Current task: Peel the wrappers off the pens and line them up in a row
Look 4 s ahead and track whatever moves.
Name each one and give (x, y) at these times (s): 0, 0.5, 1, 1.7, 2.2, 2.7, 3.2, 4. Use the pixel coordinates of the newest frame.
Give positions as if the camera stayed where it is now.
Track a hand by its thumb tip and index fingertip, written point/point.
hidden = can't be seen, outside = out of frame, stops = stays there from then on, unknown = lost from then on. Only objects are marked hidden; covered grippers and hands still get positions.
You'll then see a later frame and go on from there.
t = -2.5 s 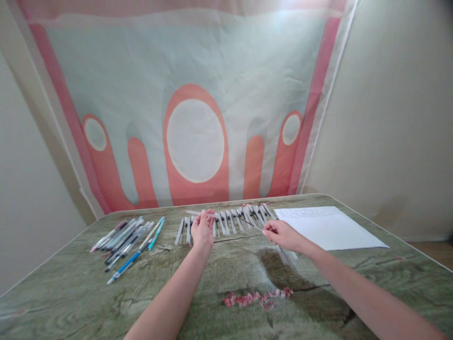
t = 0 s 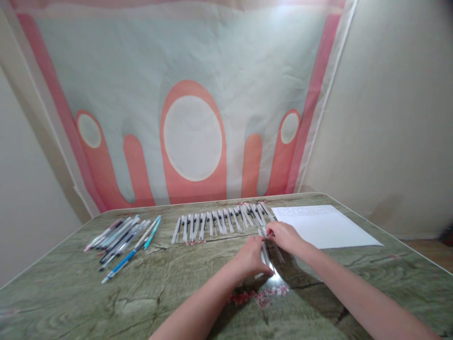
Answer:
translucent white gel pen: hidden hidden hidden hidden hidden hidden (115, 240) (200, 212)
left hand: (274, 277)/(267, 242) (274, 276)/(268, 241) (274, 274)/(268, 241) (272, 261)/(266, 238) (237, 227)/(236, 221) (137, 239)/(139, 235) (130, 245)/(124, 248) (185, 219)/(186, 228)
right hand: (271, 237)/(270, 237) (271, 234)/(271, 235) (272, 238)/(271, 238) (270, 231)/(270, 234) (260, 238)/(261, 242) (255, 252)/(257, 256) (256, 250)/(261, 253) (267, 218)/(264, 215)

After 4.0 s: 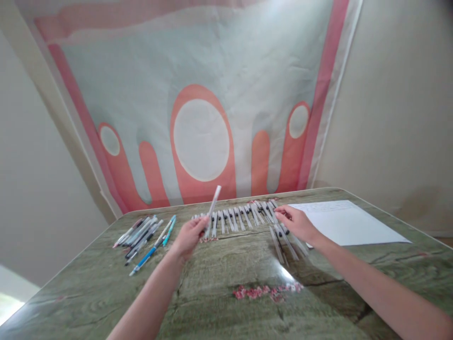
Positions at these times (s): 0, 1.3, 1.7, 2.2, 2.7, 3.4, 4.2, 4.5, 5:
translucent white gel pen: (212, 210) (259, 254) (259, 254) (257, 265) (257, 264) (256, 264) (256, 265) (256, 265) (257, 261)
left hand: (199, 216)/(201, 225) (267, 236)/(269, 246) (266, 236)/(269, 245) (262, 237)/(265, 243) (261, 238)/(262, 242) stops
right hand: (279, 215)/(276, 212) (264, 231)/(270, 240) (265, 231)/(270, 242) (273, 221)/(272, 225) (266, 224)/(267, 226) (270, 230)/(267, 226) (271, 233)/(264, 226) (266, 229)/(262, 229) (261, 231)/(262, 236)

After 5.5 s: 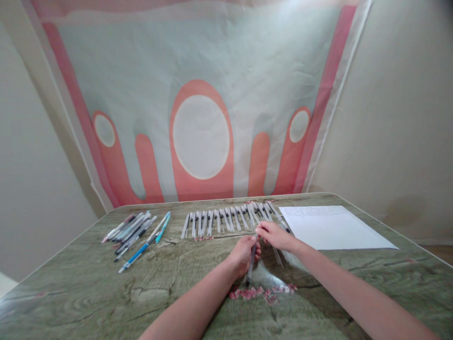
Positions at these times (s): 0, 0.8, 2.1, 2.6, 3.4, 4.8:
translucent white gel pen: (252, 261) (251, 263) (251, 263) (251, 263) (241, 223) (239, 224)
left hand: (257, 238)/(258, 242) (254, 238)/(256, 240) (255, 237)/(257, 239) (254, 236)/(256, 239) (238, 222)/(240, 220) (240, 224)/(238, 227)
right hand: (259, 228)/(260, 234) (264, 233)/(263, 236) (266, 233)/(266, 235) (265, 231)/(265, 234) (252, 236)/(255, 246) (254, 231)/(254, 235)

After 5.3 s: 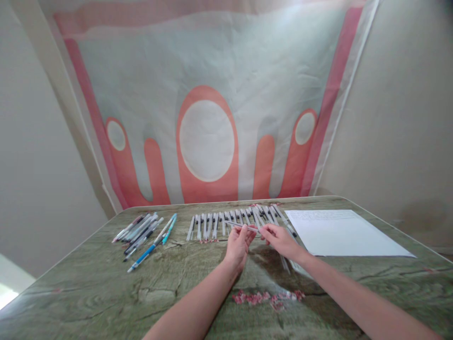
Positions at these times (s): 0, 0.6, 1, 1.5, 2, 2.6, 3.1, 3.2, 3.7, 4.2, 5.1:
translucent white gel pen: (245, 227) (244, 226) (243, 227) (251, 231) (253, 231) (244, 226) (248, 224) (248, 227) (251, 238) (267, 250) (273, 250)
left hand: (246, 227)/(244, 231) (245, 227)/(244, 231) (246, 227)/(243, 231) (253, 233)/(252, 236) (254, 232)/(252, 235) (232, 220)/(232, 223) (252, 231)/(250, 230) (254, 232)/(251, 231) (253, 232)/(249, 231) (270, 256)/(267, 242) (270, 256)/(270, 241)
right hand: (262, 230)/(262, 238) (260, 234)/(262, 241) (259, 235)/(261, 240) (269, 241)/(266, 245) (271, 240)/(268, 239) (273, 242)/(272, 248) (271, 241)/(271, 248) (270, 243)/(271, 251) (276, 241)/(277, 241) (280, 236)/(274, 235) (276, 240)/(275, 240)

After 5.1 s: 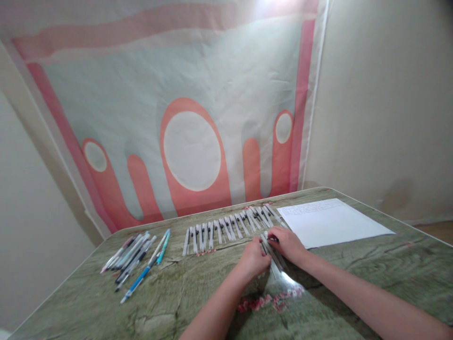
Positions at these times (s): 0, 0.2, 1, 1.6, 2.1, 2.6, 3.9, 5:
translucent white gel pen: (269, 252) (269, 252) (270, 257) (270, 255) (272, 262) (272, 262) hidden hidden
clear pen with black grip: hidden hidden hidden hidden hidden (126, 256) (258, 268) (257, 269)
left hand: (268, 258)/(266, 243) (266, 259)/(266, 245) (267, 257)/(267, 246) (265, 254)/(266, 245) (173, 240)/(172, 239) (140, 258)/(138, 260) (266, 257)/(267, 265) (262, 255)/(266, 266)
right hand: (272, 241)/(271, 241) (271, 242)/(271, 243) (273, 241)/(267, 238) (273, 241)/(267, 237) (271, 248)/(265, 246) (271, 252)/(264, 250) (270, 240)/(267, 244) (263, 251)/(264, 260)

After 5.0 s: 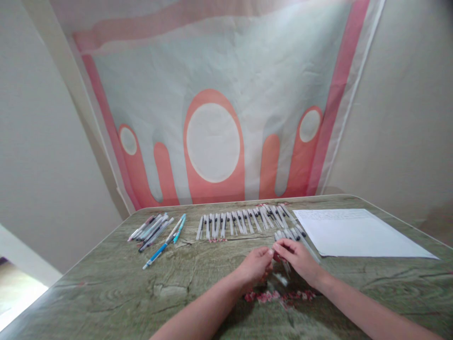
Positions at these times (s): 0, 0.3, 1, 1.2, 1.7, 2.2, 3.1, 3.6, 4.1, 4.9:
clear pen with black grip: (268, 263) (268, 262) (263, 269) (263, 269) (263, 268) (263, 268) (263, 267) (263, 266) (263, 266) (250, 231)
left hand: (275, 250)/(277, 262) (275, 250)/(280, 260) (263, 248)/(263, 246) (263, 247)/(263, 246) (263, 248)/(264, 246) (263, 248)/(263, 246) (263, 247)/(264, 245) (263, 247)/(264, 246) (263, 245)/(263, 245) (246, 230)/(250, 227)
right hand: (277, 247)/(276, 255) (277, 246)/(277, 255) (274, 230)/(272, 231) (270, 229)/(269, 231) (270, 230)/(270, 233) (279, 249)/(279, 253) (280, 258)/(279, 261) (276, 255)/(269, 247) (275, 248)/(269, 243) (279, 248)/(273, 248)

